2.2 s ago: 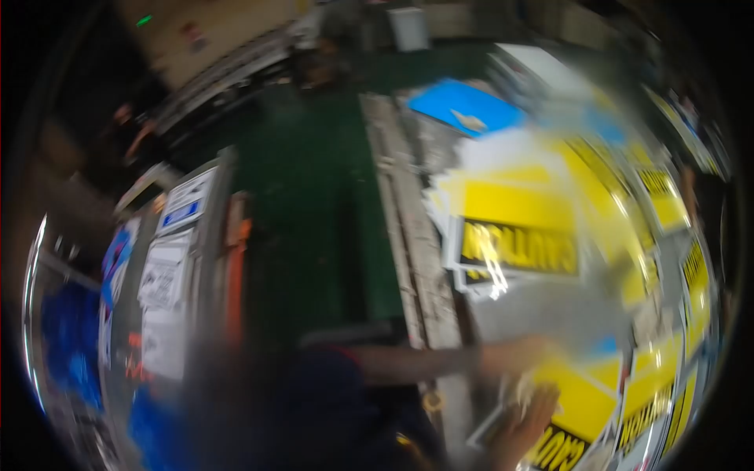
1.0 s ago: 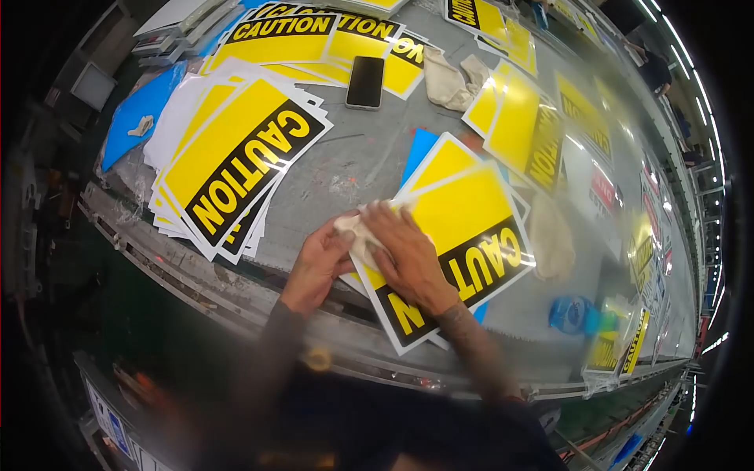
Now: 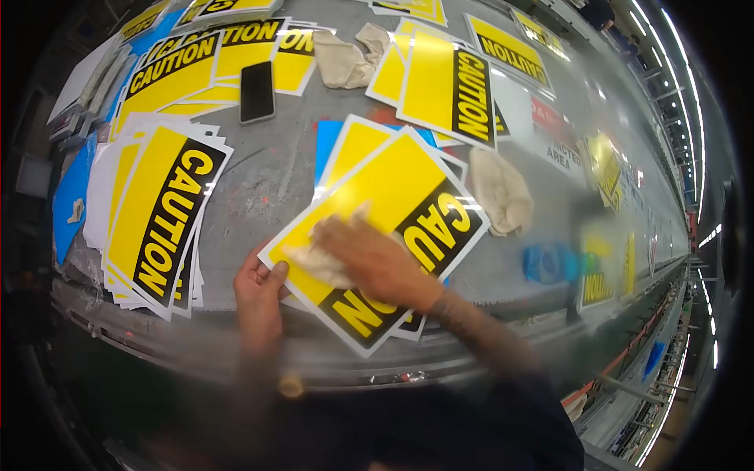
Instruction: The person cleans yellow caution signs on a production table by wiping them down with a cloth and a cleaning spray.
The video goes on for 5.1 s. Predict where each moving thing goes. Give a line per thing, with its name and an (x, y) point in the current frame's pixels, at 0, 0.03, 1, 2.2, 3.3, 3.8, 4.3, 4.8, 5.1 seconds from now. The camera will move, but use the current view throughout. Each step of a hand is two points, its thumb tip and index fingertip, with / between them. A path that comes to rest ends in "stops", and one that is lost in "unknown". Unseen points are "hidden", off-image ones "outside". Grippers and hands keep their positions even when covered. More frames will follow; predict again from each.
cream wiping cloth: (320, 253) (346, 230) (382, 222) (338, 283) (353, 283) (440, 216) (415, 222) (398, 193) (384, 198)
yellow caution sign: (375, 239) (376, 240) (354, 241) (357, 240) (369, 228) (370, 230) (374, 227) (364, 227) (359, 225)
left hand: (284, 261)/(277, 237) (284, 261)/(276, 238) (280, 248)/(270, 229) (283, 247)/(271, 229) (314, 271)/(305, 247) (317, 276)/(305, 251) (316, 276)/(302, 252) (312, 281)/(298, 261) (311, 280)/(299, 259)
right hand: (359, 246)/(340, 216) (373, 235)/(357, 203) (387, 252)/(372, 225) (342, 298)/(320, 276) (385, 286)/(378, 258) (435, 251)/(431, 221) (427, 236)/(425, 204) (412, 210)/(408, 178) (403, 206)/(398, 174)

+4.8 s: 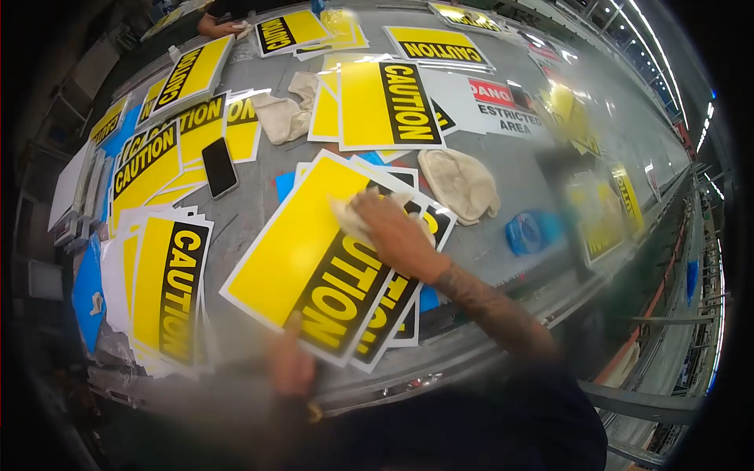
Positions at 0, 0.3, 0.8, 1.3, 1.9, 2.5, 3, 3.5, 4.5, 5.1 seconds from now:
cream wiping cloth: (356, 217) (345, 225) (358, 189) (314, 296) (304, 343) (315, 281) (333, 254) (367, 228) (348, 258) (345, 233)
left hand: (301, 314)/(288, 300) (300, 313)/(288, 299) (297, 312)/(291, 294) (263, 302)/(296, 283) (279, 304)/(299, 289) (285, 306)/(296, 290) stops
right hand: (375, 227)/(360, 201) (365, 227)/(351, 200) (363, 209)/(351, 185) (324, 315)/(305, 292) (331, 351)/(298, 341) (335, 296)/(314, 270) (349, 270)/(329, 246) (386, 254)/(367, 226) (373, 260)/(354, 236) (374, 246)/(347, 229)

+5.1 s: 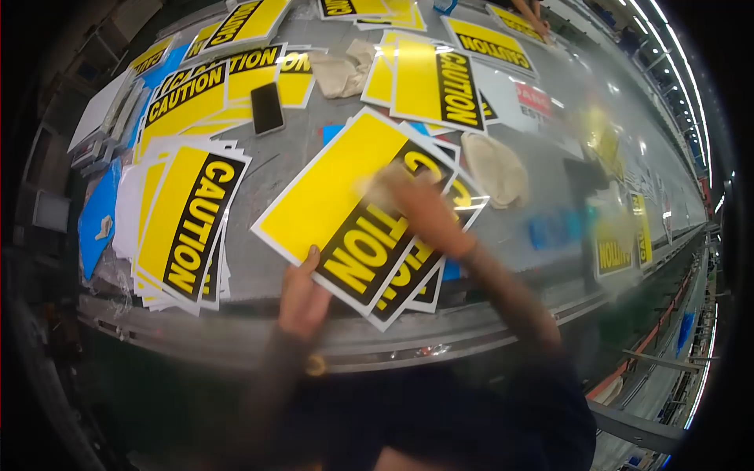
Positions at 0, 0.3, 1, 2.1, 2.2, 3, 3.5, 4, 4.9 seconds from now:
cream wiping cloth: (384, 188) (382, 216) (346, 252) (502, 181) (505, 181) (416, 188) (418, 188) (422, 187) (416, 191)
yellow caution sign: (351, 208) (349, 210) (352, 199) (178, 233) (185, 227) stops
yellow caution sign: (406, 277) (406, 277) (406, 277) (406, 277) (406, 277) (381, 225) (399, 218) (410, 207) (368, 218)
left hand: (313, 245)/(321, 233) (301, 243)/(324, 232) (303, 242)/(332, 235) (149, 273)/(130, 268) (153, 276)/(127, 276) (291, 258)/(283, 233) (307, 233)/(295, 202) (329, 222)/(309, 185) (290, 229)/(294, 212)
right hand: (409, 207)/(388, 184) (368, 250)/(341, 233) (341, 305)/(320, 278) (516, 181)/(515, 161) (516, 182)/(513, 161) (429, 218)/(413, 191) (429, 217)/(412, 190) (430, 218)/(416, 188) (407, 220)/(405, 192)

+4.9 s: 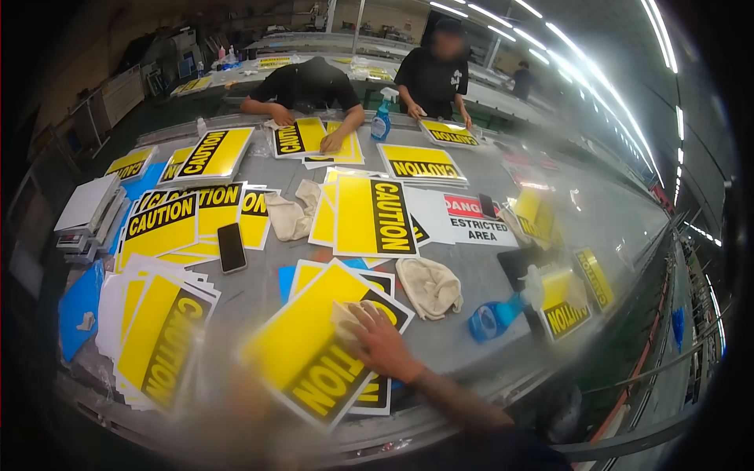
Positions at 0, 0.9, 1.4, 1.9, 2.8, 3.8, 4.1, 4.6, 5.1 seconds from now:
cream wiping cloth: (353, 320) (306, 378) (364, 301) (349, 281) (301, 365) (333, 362) (307, 379) (381, 294) (380, 273)
left hand: (255, 354)/(257, 341) (260, 357)/(259, 345) (284, 371)/(277, 356) (285, 371)/(278, 356) (279, 371)/(278, 355) (282, 364)/(273, 350) stops
right hand: (349, 344)/(345, 322) (330, 383)/(312, 365) (364, 320)/(359, 301) (346, 301)/(341, 284) (312, 383)/(298, 366) (347, 377)/(330, 359) (326, 385)/(307, 369) (379, 316)/(375, 298) (382, 290)/(378, 269)

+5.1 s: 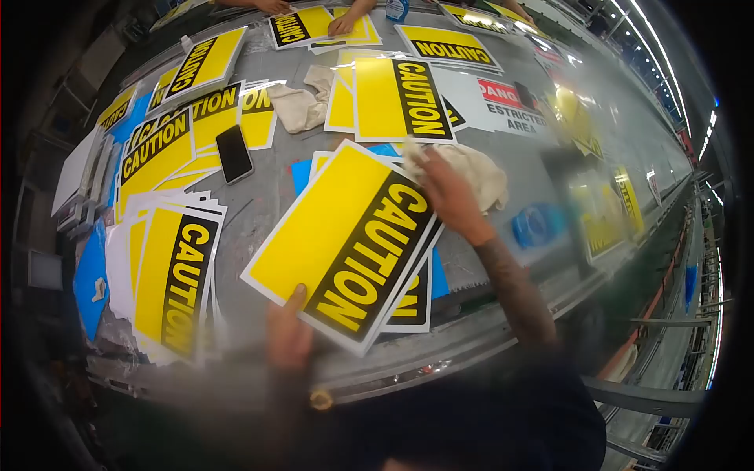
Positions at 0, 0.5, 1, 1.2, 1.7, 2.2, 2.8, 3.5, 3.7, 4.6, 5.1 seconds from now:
cream wiping cloth: (417, 160) (363, 183) (289, 241) (339, 156) (339, 159) (327, 168) (252, 264) (312, 304) (311, 291) (354, 228) (396, 198)
left hand: (302, 286)/(292, 268) (303, 284)/(294, 266) (302, 284)/(293, 266) (303, 284)/(295, 265) (304, 284)/(295, 265) (302, 283)/(292, 263) (232, 286)/(266, 254) (271, 275)/(290, 259) (271, 273)/(288, 257) (274, 273)/(285, 259) (297, 284)/(314, 266)
right hand: (421, 180)/(415, 155) (367, 207)/(353, 186) (310, 246)/(291, 230) (339, 181)/(327, 165) (334, 182)/(323, 165) (328, 187)/(320, 164) (267, 288)/(248, 267) (331, 328)/(304, 310) (327, 306)/(307, 285) (364, 258)/(347, 237) (400, 220)/(390, 194)

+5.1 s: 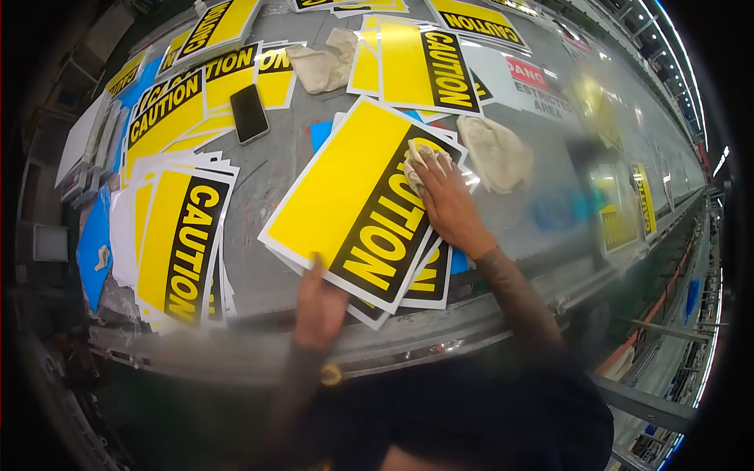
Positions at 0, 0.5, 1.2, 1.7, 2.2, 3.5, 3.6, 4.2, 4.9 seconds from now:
cream wiping cloth: (422, 166) (422, 190) (435, 131) (378, 139) (415, 144) (499, 157) (519, 158) (399, 196) (398, 194)
yellow caution sign: (363, 200) (365, 198) (358, 200) (343, 218) (346, 218) (178, 245) stops
left hand: (312, 250)/(331, 232) (338, 251)/(344, 235) (339, 264)/(334, 244) (317, 278)/(309, 259) (322, 280)/(314, 260) (157, 299)/(133, 299) (156, 302)/(128, 306) (277, 275)/(262, 248) (286, 264)/(267, 226)
right hand: (424, 189)/(416, 161) (422, 229)/(405, 206) (443, 145)/(438, 125) (393, 159)/(375, 135) (425, 173)/(408, 149) (518, 166)/(515, 151) (529, 168)/(529, 151) (414, 222)/(399, 191) (413, 224)/(399, 191)

